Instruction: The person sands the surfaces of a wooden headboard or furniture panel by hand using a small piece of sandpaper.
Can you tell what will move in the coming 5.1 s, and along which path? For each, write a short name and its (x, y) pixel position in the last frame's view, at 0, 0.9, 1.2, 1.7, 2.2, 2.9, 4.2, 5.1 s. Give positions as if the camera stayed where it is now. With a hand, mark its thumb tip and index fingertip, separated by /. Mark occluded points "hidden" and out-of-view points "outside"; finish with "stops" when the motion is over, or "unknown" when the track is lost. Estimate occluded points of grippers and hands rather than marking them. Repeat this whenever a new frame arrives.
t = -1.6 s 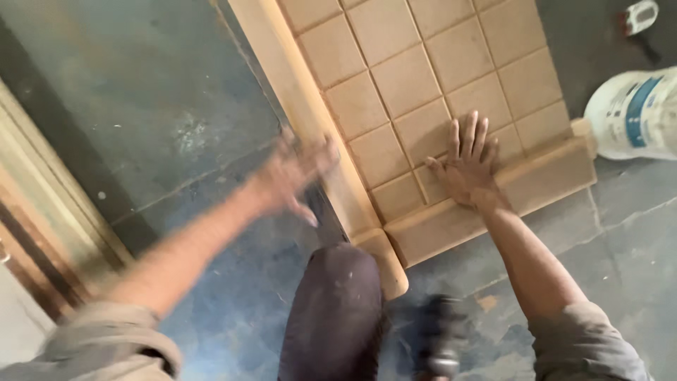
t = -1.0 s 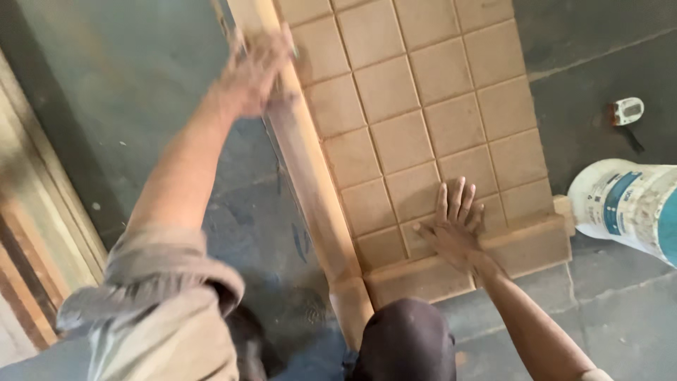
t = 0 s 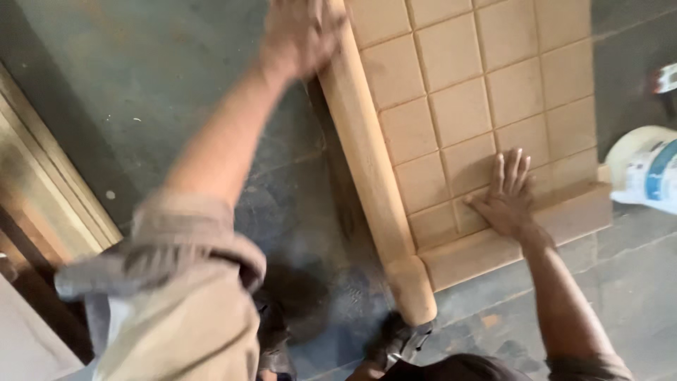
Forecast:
small piece of green-backed sandpaper: hidden hidden (363, 171) (336, 84) outside (315, 70) hidden hidden
left hand: (347, 28)/outside (365, 2)/outside (433, 176)/(354, 171) (422, 137)/(345, 128) outside (395, 82)/(308, 73) (387, 51)/(316, 40) (370, 37)/outside
right hand: (464, 200)/(503, 155) (458, 199)/(495, 154) (482, 149)/(514, 113) (472, 147)/(502, 112) (466, 150)/(495, 112) (323, 35)/outside outside outside

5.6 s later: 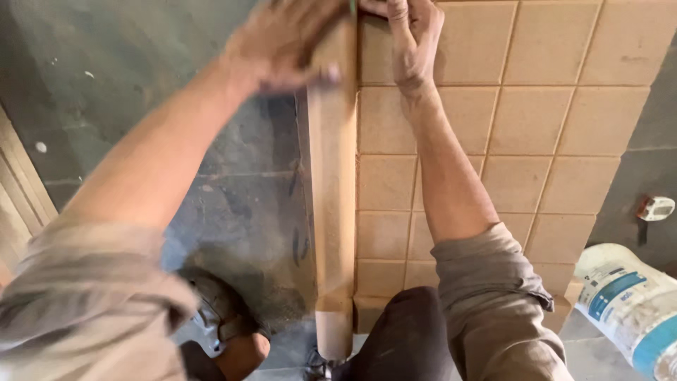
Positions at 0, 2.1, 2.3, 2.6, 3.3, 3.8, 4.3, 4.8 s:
small piece of green-backed sandpaper: (350, 8) hidden hidden (341, 273) (342, 211) (320, 119) outside outside
left hand: (342, 85)/(337, 5) (325, 193)/(350, 143) (352, 179)/(357, 121) (327, 311)/(344, 272) (333, 241)/(312, 208) (223, 16)/outside outside outside

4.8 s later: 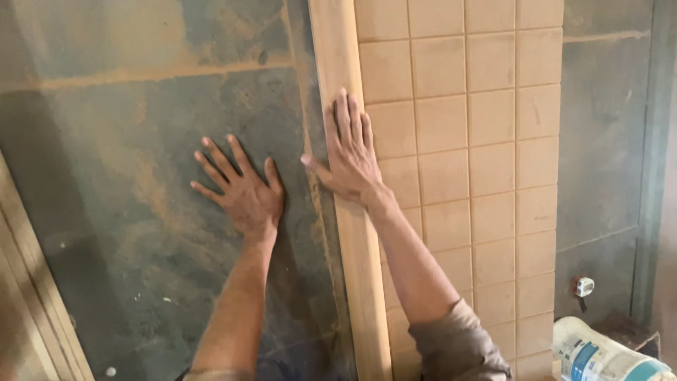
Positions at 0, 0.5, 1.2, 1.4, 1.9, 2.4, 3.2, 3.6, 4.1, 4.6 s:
small piece of green-backed sandpaper: (337, 106) hidden hidden hidden hidden hidden (377, 277) (326, 92) hidden hidden
right hand: (303, 160)/(333, 101) (287, 23)/outside (304, 162)/(325, 103) (298, 108)/(314, 50) (359, 249)/(328, 207) (355, 308)/(343, 255) (358, 324)/(346, 280) (334, 147)/(332, 131) (373, 340)/(348, 297) (346, 229)/(337, 183)

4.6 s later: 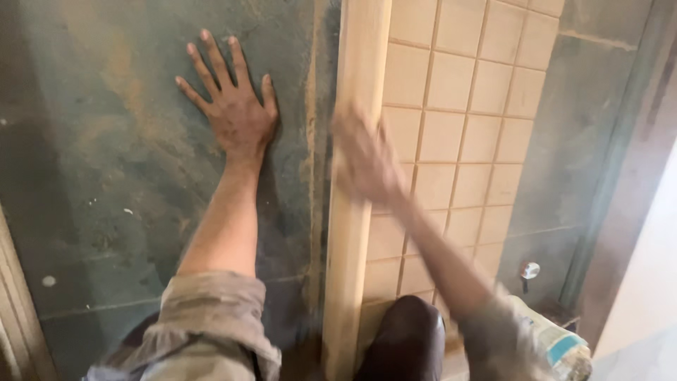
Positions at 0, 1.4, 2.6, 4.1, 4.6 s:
small piece of green-backed sandpaper: hidden (354, 228) (368, 219) (365, 91) (365, 88)
left hand: (266, 77)/(231, 40) (338, 219)/(316, 190) (360, 230)/(362, 209) (354, 116)/(355, 90) (352, 115)/(355, 89)
right hand: (338, 173)/(336, 123) (365, 241)/(366, 207) (436, 208)/(452, 197) (404, 142)/(404, 117) (401, 139)/(402, 122)

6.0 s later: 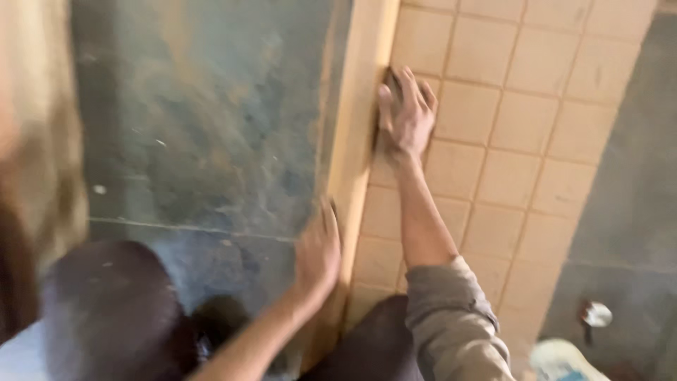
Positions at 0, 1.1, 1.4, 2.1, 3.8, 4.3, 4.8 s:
small piece of green-backed sandpaper: (332, 208) (342, 160) (345, 146) (354, 75) outside (365, 38) (352, 65)
left hand: (327, 217)/(325, 188) (361, 26)/outside (343, 163)/(339, 127) (349, 97)/(349, 59) (352, 6)/outside (342, 52)/(363, 15) (336, 83)/(352, 50)
right hand: (384, 89)/(397, 72) (397, 82)/(397, 72) (399, 76)/(399, 66) (382, 30)/outside outside outside outside

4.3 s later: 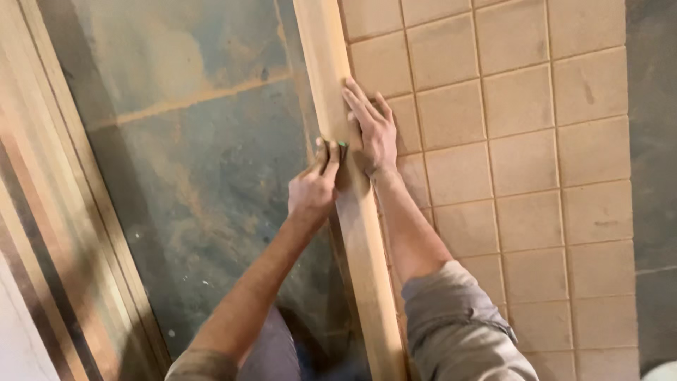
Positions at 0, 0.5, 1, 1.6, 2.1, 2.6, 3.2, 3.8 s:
small piece of green-backed sandpaper: (340, 150) (337, 171) (323, 117) (323, 73) (322, 82) (335, 108) (344, 166) (332, 109)
left hand: (325, 167)/(330, 135) (329, 191)/(333, 160) (322, 145)/(316, 114) (318, 98)/(316, 67) (321, 107)/(315, 80) (326, 132)/(326, 104) (339, 186)/(338, 158) (326, 138)/(323, 114)
right hand: (354, 113)/(347, 90) (357, 110)/(349, 89) (354, 113)/(346, 94) (352, 110)/(345, 91) (350, 114)/(342, 100) (355, 115)/(350, 100) (358, 115)/(358, 99) (353, 115)/(349, 105)

